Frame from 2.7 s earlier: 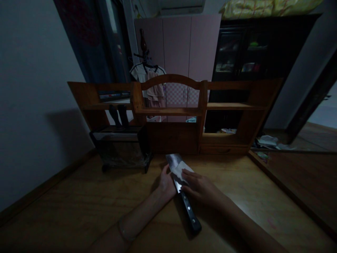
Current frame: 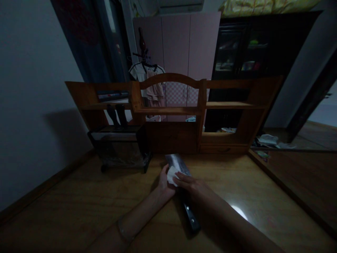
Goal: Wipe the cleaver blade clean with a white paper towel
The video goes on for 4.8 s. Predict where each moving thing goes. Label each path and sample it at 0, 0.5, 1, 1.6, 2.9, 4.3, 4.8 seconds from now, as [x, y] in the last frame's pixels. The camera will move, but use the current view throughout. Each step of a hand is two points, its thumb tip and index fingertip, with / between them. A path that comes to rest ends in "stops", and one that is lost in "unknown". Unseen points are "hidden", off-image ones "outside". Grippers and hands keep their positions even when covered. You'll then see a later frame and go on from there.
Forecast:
white paper towel: [173, 176] hidden hidden [172, 176] [184, 169] [196, 169] [197, 168]

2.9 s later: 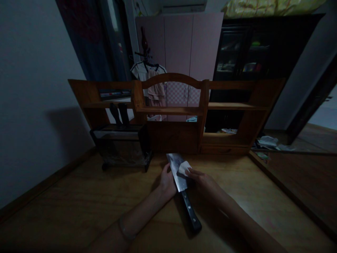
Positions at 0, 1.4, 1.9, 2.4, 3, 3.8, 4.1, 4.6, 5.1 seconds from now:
white paper towel: [185, 169] [197, 169] [198, 168] [199, 165] [202, 160] [204, 163] [203, 164] [189, 170] [180, 177]
right hand: [198, 182]/[184, 172] [199, 170]/[195, 171] [205, 160]/[197, 165] [207, 162]/[203, 162] [199, 165]/[199, 163] [205, 162]/[203, 162] [206, 162]/[203, 161] [193, 178]/[185, 169] [192, 193]/[175, 180]

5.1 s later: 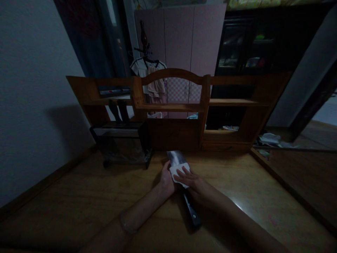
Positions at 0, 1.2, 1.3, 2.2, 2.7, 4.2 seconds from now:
white paper towel: [180, 174] [185, 174] [180, 175] [190, 175] [182, 182] [196, 177]
right hand: [193, 190]/[176, 177] [194, 187]/[181, 174] [192, 189]/[177, 176] [201, 185]/[187, 176] [195, 190]/[180, 182] [207, 181]/[196, 182]

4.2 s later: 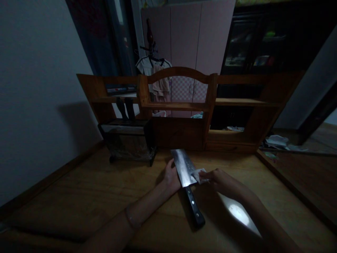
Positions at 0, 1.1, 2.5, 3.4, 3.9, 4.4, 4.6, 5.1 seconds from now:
steel cleaver with black handle: [186, 179] [189, 176] [191, 174] [193, 177] [196, 173] stops
white paper towel: [200, 176] [195, 212] [199, 230] [192, 220] [210, 213] [192, 212] [195, 224] [206, 208]
left hand: [177, 158]/[190, 160] [185, 165]/[188, 165] [187, 160]/[198, 163] [195, 177]/[196, 169] [196, 169]/[196, 165] stops
right hand: [211, 181]/[199, 181] [213, 252]/[191, 209] outside/[202, 232] outside/[192, 218] outside/[213, 216] [204, 249]/[191, 213] outside/[191, 225] [221, 245]/[208, 210]

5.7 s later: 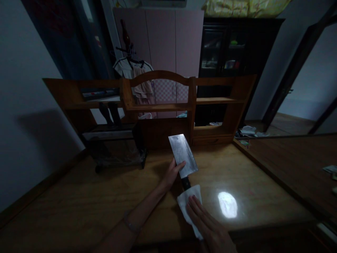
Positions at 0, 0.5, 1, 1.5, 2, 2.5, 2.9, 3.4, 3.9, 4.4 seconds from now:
steel cleaver with black handle: [186, 164] [186, 165] [186, 166] [186, 165] [185, 163] [186, 165] [187, 165] [167, 170] [165, 171] [163, 171]
white paper towel: [190, 207] [199, 193] [188, 197] [193, 213] [184, 184] [191, 207] [206, 192] [176, 200] [184, 193] [175, 189]
left hand: [186, 162]/[185, 157] [185, 162]/[185, 158] [185, 162]/[184, 156] [185, 162]/[184, 155] [185, 161]/[184, 155] [185, 161]/[184, 156] [185, 160]/[185, 159] [174, 164]/[170, 166] [173, 158]/[174, 165] [172, 155]/[179, 157]
right hand: [202, 231]/[188, 207] [212, 217]/[200, 192] [200, 224]/[186, 197] [204, 238]/[191, 215] [196, 209]/[181, 183] [203, 231]/[188, 208] [216, 204]/[204, 191] [189, 228]/[174, 203] [196, 217]/[186, 195] [185, 213]/[174, 186]

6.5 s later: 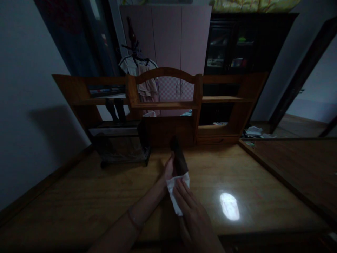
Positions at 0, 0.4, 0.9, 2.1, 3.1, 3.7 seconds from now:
steel cleaver with black handle: [180, 167] [189, 167] [189, 167] [186, 160] [176, 169] [179, 167]
white paper towel: [178, 190] [189, 205] [198, 214] [183, 175] [185, 178] [187, 180]
left hand: [176, 154]/[180, 159] [185, 158]/[184, 154] [192, 162]/[188, 154] [185, 156]/[183, 153] [173, 151]/[178, 160] [180, 145]/[183, 153]
right hand: [188, 217]/[175, 188] [198, 230]/[183, 201] [206, 236]/[195, 215] [185, 191]/[179, 176] unknown

